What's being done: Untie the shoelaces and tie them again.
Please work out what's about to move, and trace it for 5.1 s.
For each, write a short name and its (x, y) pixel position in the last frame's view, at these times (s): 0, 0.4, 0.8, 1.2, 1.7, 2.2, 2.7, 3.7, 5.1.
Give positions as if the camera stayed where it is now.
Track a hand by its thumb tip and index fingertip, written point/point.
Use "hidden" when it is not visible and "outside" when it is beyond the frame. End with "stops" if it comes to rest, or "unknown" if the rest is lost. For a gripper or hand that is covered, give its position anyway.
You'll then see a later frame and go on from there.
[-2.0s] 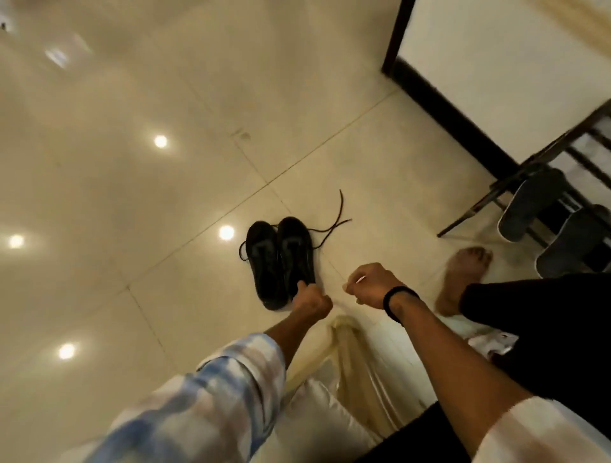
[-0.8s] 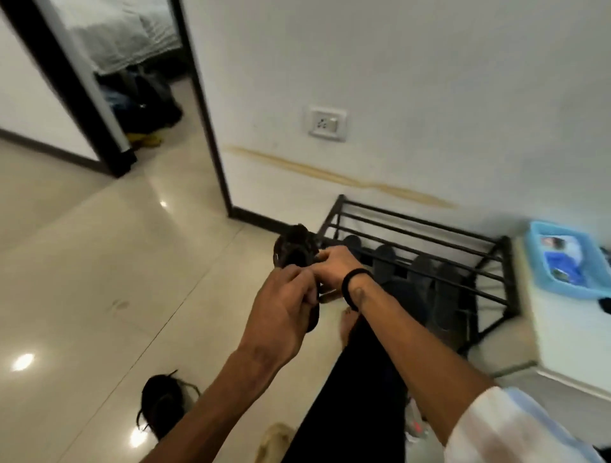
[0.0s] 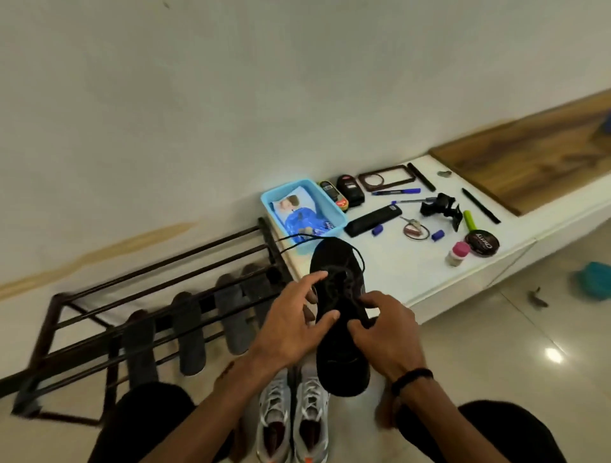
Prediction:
black lace-up shoe: (340, 317) (341, 300) (331, 289) (331, 289) (333, 289) (334, 291) stops
left hand: (338, 314)/(329, 274) (340, 296)/(331, 285) (284, 255)/(278, 300) (304, 267)/(308, 259) (328, 277)/(336, 276) (325, 269)/(330, 271) (328, 274)/(333, 273) (326, 266)/(333, 265) (324, 298)/(308, 308)
right hand: (348, 321)/(352, 302) (346, 295)/(359, 277) (359, 263)/(370, 271) (353, 282)/(350, 272) (347, 284)/(340, 277) (351, 276)/(344, 270) (340, 283)/(334, 281) (353, 273)/(342, 267) (328, 309)/(332, 303)

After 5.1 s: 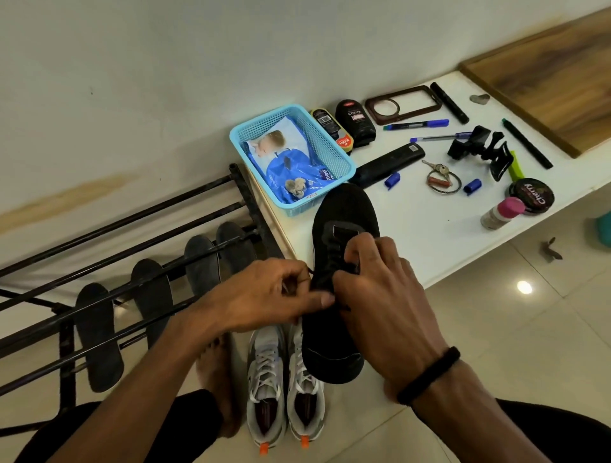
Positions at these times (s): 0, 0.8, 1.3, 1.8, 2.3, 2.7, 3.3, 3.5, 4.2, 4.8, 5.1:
black lace-up shoe: (336, 283) (352, 288) (363, 304) (366, 302) (414, 365) (483, 445) outside (436, 426) (402, 343) (387, 310) (389, 309)
left hand: (329, 295)/(304, 303) (331, 315)/(336, 256) (363, 295)/(355, 247) (302, 269)/(320, 269) (302, 25)/(354, 61) unknown
right hand: (334, 308)/(341, 300) (354, 283)/(377, 272) (381, 291)/(386, 263) (424, 287)/(438, 279) (573, 136)/outside unknown

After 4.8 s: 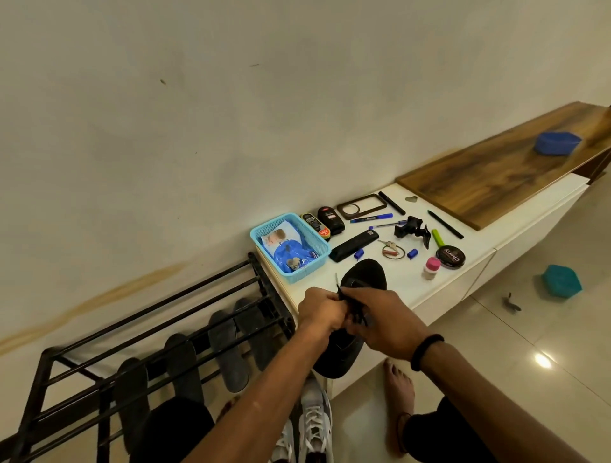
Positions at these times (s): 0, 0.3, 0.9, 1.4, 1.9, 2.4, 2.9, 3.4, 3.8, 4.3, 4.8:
black lace-up shoe: (348, 320) (352, 315) (357, 312) (350, 314) (349, 314) (348, 313) (354, 311) (316, 371) hidden outside outside
left hand: (348, 304)/(351, 307) (333, 309)/(344, 305) (351, 309)/(354, 296) (351, 303)/(346, 297) (364, 307)/(357, 299) (350, 318)/(341, 309) (354, 313)/(347, 277) (338, 317)/(329, 289) outside outside outside
right hand: (348, 324)/(338, 286) (345, 312)/(340, 296) (346, 327)/(348, 318) (347, 319)/(352, 318) (359, 302)/(374, 294) (356, 315)/(361, 309) (344, 378)/(355, 346) (322, 385)/(338, 341) outside outside outside

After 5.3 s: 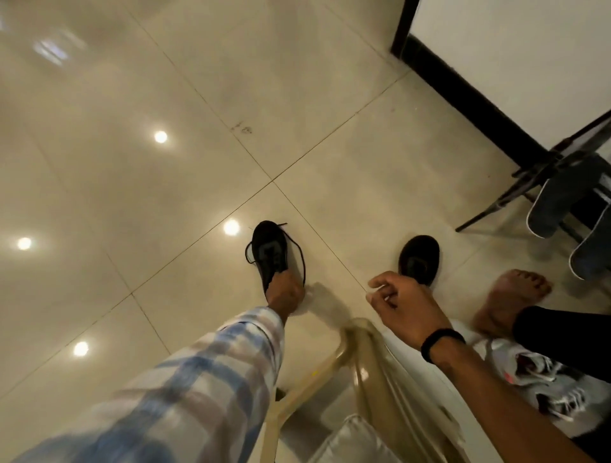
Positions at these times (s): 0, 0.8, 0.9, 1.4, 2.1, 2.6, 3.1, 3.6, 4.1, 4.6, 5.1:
black lace-up shoe: (274, 263) (377, 315) (441, 325) hidden hidden outside outside outside outside outside outside
left hand: (298, 286)/(287, 280) (370, 286)/(374, 278) (418, 294)/(426, 292) outside outside outside outside outside outside outside outside
right hand: (369, 295)/(368, 288) (423, 270)/(425, 282) (460, 261)/(465, 284) outside outside outside outside outside outside outside outside

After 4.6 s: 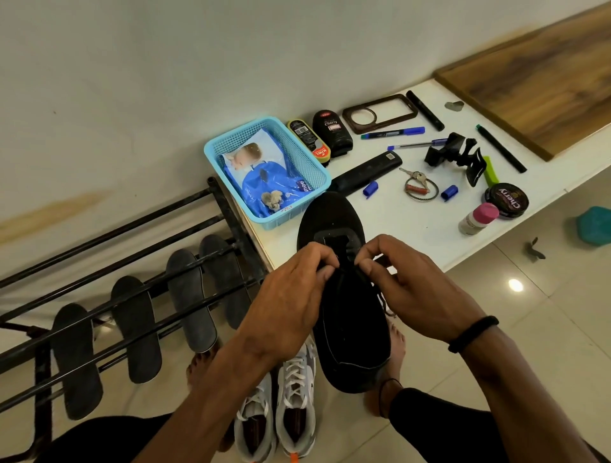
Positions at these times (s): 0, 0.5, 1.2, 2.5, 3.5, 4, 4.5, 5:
black lace-up shoe: (344, 292) (343, 291) (344, 290) (338, 300) (344, 309) (343, 301) (346, 303) (368, 411)
left hand: (332, 267)/(336, 269) (338, 268)/(341, 261) (335, 254)/(340, 252) (337, 302)/(317, 320) (336, 292)/(320, 317) (319, 260)/(324, 265) (280, 233)/(298, 235) unknown
right hand: (366, 261)/(357, 262) (365, 260)/(353, 258) (354, 253)/(346, 251) (352, 316)/(352, 306) (363, 290)/(372, 286) (375, 277)/(383, 261) (455, 250)/(456, 245) unknown

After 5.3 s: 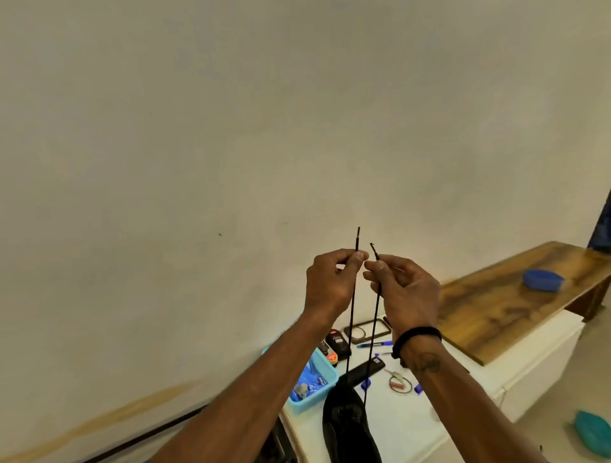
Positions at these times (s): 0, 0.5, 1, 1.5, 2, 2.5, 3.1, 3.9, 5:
black lace-up shoe: (349, 434) (361, 454) (360, 447) (364, 449) stops
left hand: (359, 251)/(367, 254) (365, 307)/(389, 334) (363, 373)/(363, 372) (347, 393)/(344, 395) (358, 429)/(364, 410) (371, 439)/(364, 416) (375, 440)/(365, 433) (363, 440)/(353, 414) (355, 450)/(340, 425)
right hand: (379, 263)/(380, 258) (369, 297)/(374, 293) (364, 378)/(361, 374) (376, 419)/(367, 409) outside/(380, 462) outside (366, 452)/(373, 452) (368, 462)/outside outside

